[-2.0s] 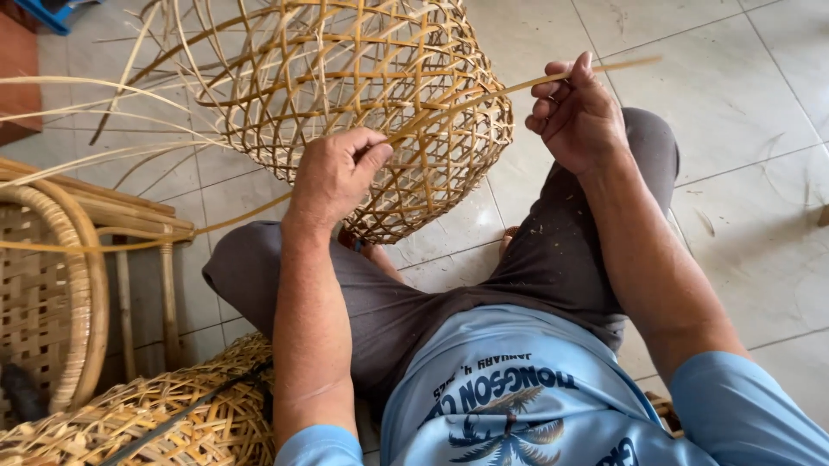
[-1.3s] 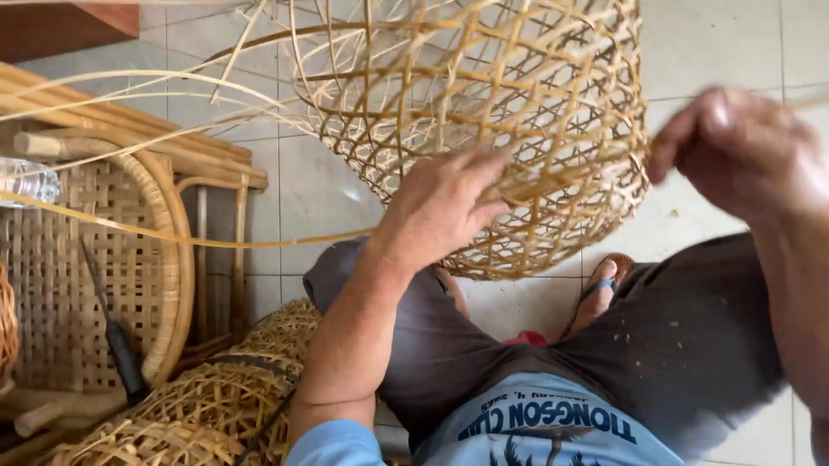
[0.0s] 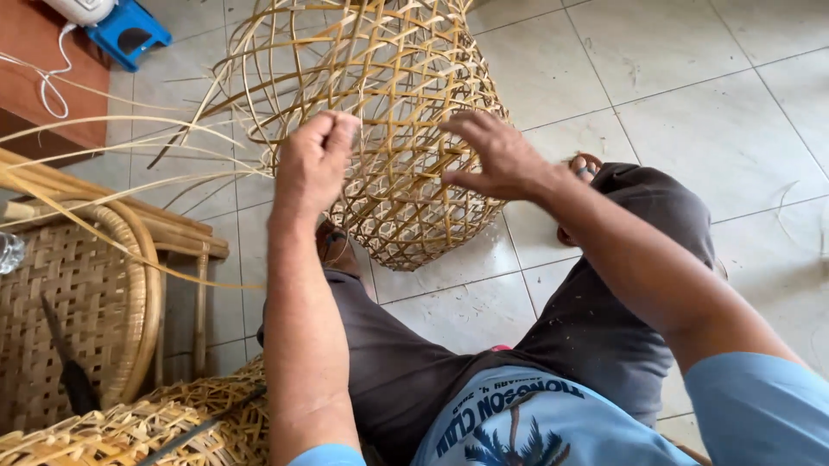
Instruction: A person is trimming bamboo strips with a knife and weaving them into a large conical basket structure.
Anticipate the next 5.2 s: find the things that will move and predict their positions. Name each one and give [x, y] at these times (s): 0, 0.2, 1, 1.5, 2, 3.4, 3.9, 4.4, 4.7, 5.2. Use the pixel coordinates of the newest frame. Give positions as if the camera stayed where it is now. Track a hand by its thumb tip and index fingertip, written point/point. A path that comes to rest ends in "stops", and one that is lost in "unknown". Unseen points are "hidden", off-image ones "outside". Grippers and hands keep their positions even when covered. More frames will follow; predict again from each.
open-weave bamboo basket: [382, 129] [386, 136] [449, 183] [457, 184] [436, 172] [456, 194] [505, 180] [523, 164] [510, 171] [510, 172]
long thin bamboo strip: [339, 119] [287, 100] [406, 116] [427, 142] [550, 240] [499, 170] [411, 125] [365, 114] [371, 113] [374, 116]
left hand: [353, 123]/[365, 133] [302, 103]/[317, 104] [407, 126]/[408, 118] [433, 155]/[432, 156] [547, 240]/[544, 232] [518, 148]/[454, 140] [447, 136]/[401, 128] [370, 114]/[344, 125] [380, 111]/[359, 119] [376, 117]/[358, 120]
right hand: [437, 182]/[440, 123] [436, 209]/[432, 144] [496, 225]/[476, 200] [461, 93]/[459, 55] [502, 92]/[492, 57] [502, 103]/[494, 33] [520, 103]/[504, 64] [512, 98]/[503, 92] [490, 125]/[492, 112] [504, 126]/[505, 120]

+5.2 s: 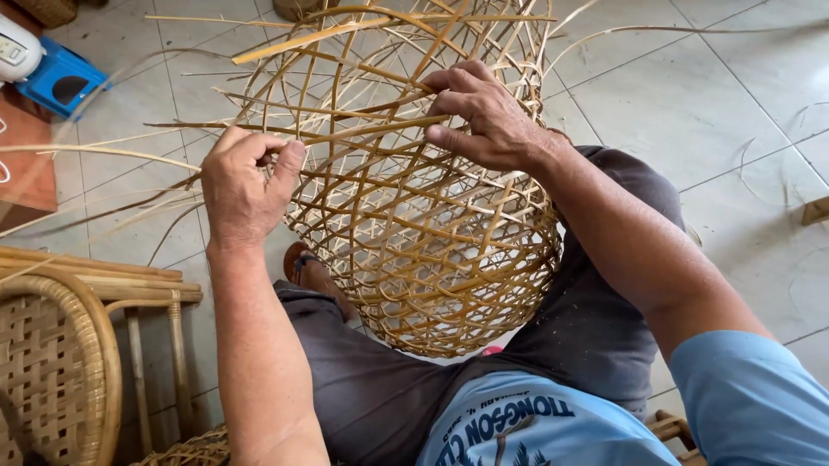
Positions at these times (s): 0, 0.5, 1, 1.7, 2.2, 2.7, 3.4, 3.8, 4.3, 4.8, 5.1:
long thin bamboo strip: [301, 141] [378, 137] [396, 134] [362, 138] [283, 137] [319, 124] [326, 124] [330, 122] [340, 122] [305, 127] [320, 126]
left hand: [303, 142]/[288, 147] [383, 142]/[373, 120] [402, 125]/[405, 138] [358, 145]/[358, 143] [275, 148]/[270, 151] [317, 126]/[314, 128] [325, 129]/[328, 119] [329, 131]/[325, 126] [340, 125]/[338, 118] [302, 139]/[298, 132] [317, 138]/[311, 130]
right hand: [431, 134]/[436, 128] [427, 125]/[433, 138] [405, 144]/[424, 145] [422, 135]/[427, 125] [427, 127]/[413, 94] [428, 124]/[415, 93] [391, 105]/[390, 105] [388, 110]/[377, 90] [397, 123]/[386, 95] [390, 123]/[392, 105] [426, 112]/[407, 75]

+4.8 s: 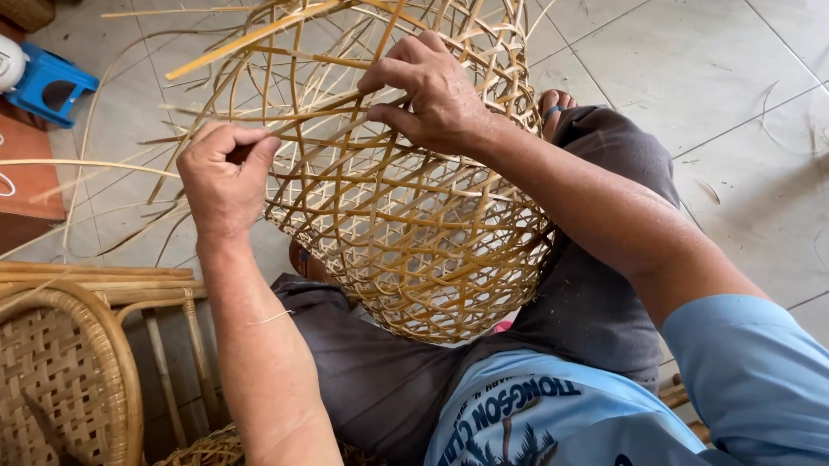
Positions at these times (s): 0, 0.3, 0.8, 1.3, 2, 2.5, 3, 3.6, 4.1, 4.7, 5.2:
long thin bamboo strip: [277, 129] [292, 127] [273, 134] [280, 129] [277, 127] [274, 126] [301, 127] [273, 138] [283, 137] [270, 128] [300, 120]
left hand: [277, 142]/[271, 136] [293, 140]/[285, 132] [269, 146]/[264, 135] [273, 142]/[268, 132] [273, 140]/[271, 132] [270, 138]/[261, 127] [294, 134]/[289, 130] [266, 149]/[258, 141] [276, 149]/[272, 144] [263, 138]/[255, 128] [291, 122]/[287, 125]
right hand: [365, 115]/[364, 95] [399, 98]/[373, 62] [405, 86]/[376, 56] [389, 88]/[390, 59] [384, 69]/[390, 80] [378, 76]/[393, 91] [380, 87]/[386, 98] [374, 94]/[390, 97] [385, 89]/[389, 95] [381, 96]/[378, 78] [384, 98]/[375, 72]

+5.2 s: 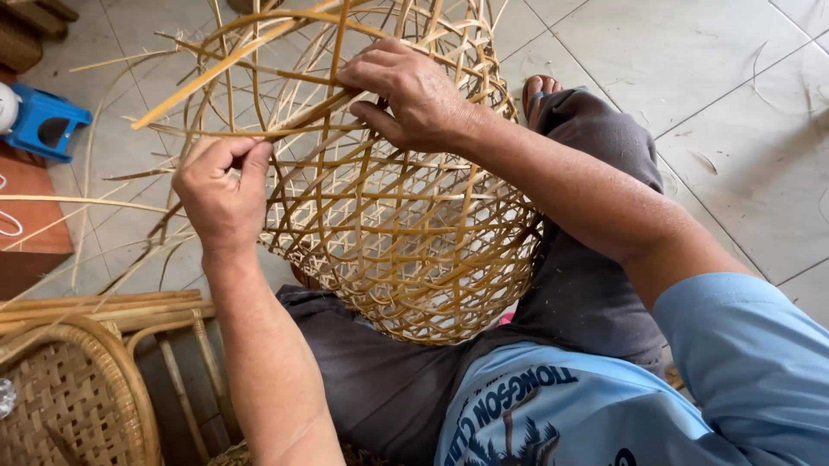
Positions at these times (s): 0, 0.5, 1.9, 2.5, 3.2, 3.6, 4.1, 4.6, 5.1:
long thin bamboo strip: [272, 137] [313, 109] [291, 141] [291, 137] [284, 151] [287, 148] [314, 130] [305, 140] [295, 143]
left hand: [265, 140]/[260, 144] [329, 116]/[313, 105] [288, 148]/[286, 137] [291, 144]/[284, 137] [282, 160]/[275, 152] [288, 154]/[280, 147] [312, 133]/[306, 130] [298, 145]/[292, 146] [287, 149]/[279, 148]
right hand: [354, 103]/[341, 79] [353, 123]/[331, 76] [353, 111]/[355, 76] [347, 116]/[357, 83] [335, 136]/[353, 97] [344, 137]/[352, 97] [356, 130]/[372, 96] [404, 51]/[401, 42] [367, 64]/[376, 79]

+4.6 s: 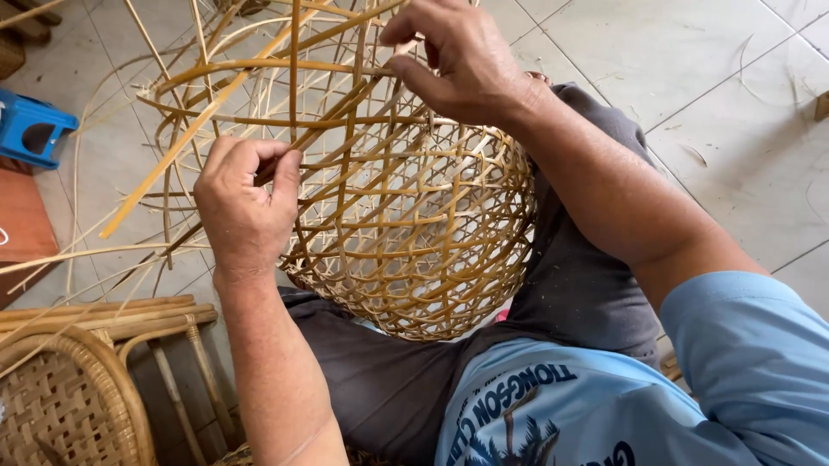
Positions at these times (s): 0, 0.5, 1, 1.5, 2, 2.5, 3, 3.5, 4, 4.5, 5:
open-weave bamboo basket: [376, 168] [373, 168] [378, 166] [382, 161] [379, 167] [385, 160] stops
long thin bamboo strip: [298, 146] [289, 149] [295, 153] [303, 148] [310, 140] [338, 117] [370, 94] [394, 91] [371, 111] [357, 108] [355, 105]
left hand: [292, 152]/[286, 153] [281, 156]/[273, 155] [290, 152]/[278, 162] [297, 149]/[287, 158] [303, 139]/[294, 150] [338, 116]/[328, 116] [370, 94]/[356, 108] [401, 84]/[379, 95] [399, 118]/[361, 140] [350, 122]/[334, 144] [346, 112]/[332, 137]
right hand: [394, 55]/[392, 47] [358, 70]/[368, 84] [376, 89]/[378, 85] [383, 87]/[384, 82] [396, 63]/[378, 74] [391, 64]/[373, 71] [393, 91]/[384, 99] [387, 111]/[379, 108] [402, 100]/[364, 99] [394, 103]/[357, 107] [390, 109]/[357, 107]

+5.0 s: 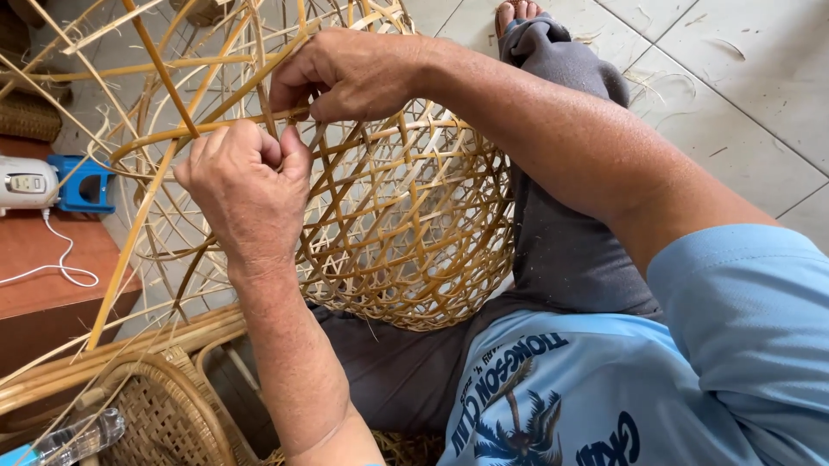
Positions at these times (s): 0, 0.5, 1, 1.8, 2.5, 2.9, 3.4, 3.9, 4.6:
open-weave bamboo basket: [343, 168] [344, 170] [345, 172] [348, 168] [356, 166] [361, 164] [349, 168] [353, 182] [326, 201]
long thin bamboo strip: [290, 124] [291, 125] [290, 123] [291, 122] [304, 115] [301, 110] [251, 140] [272, 151] [249, 190]
left hand: [286, 132]/[274, 164] [292, 129]/[279, 161] [293, 121]/[277, 151] [284, 124]/[268, 149] [291, 109]/[270, 149] [292, 105]/[270, 144] [278, 165]/[218, 133] [269, 154]/[265, 148] [239, 190]/[249, 207]
right hand: [326, 118]/[292, 126] [326, 115]/[291, 121] [320, 114]/[307, 125] [332, 103]/[325, 99] [332, 132]/[329, 90] [333, 134]/[329, 87] [361, 109]/[350, 52] [318, 173]/[273, 98] [295, 190]/[283, 140]

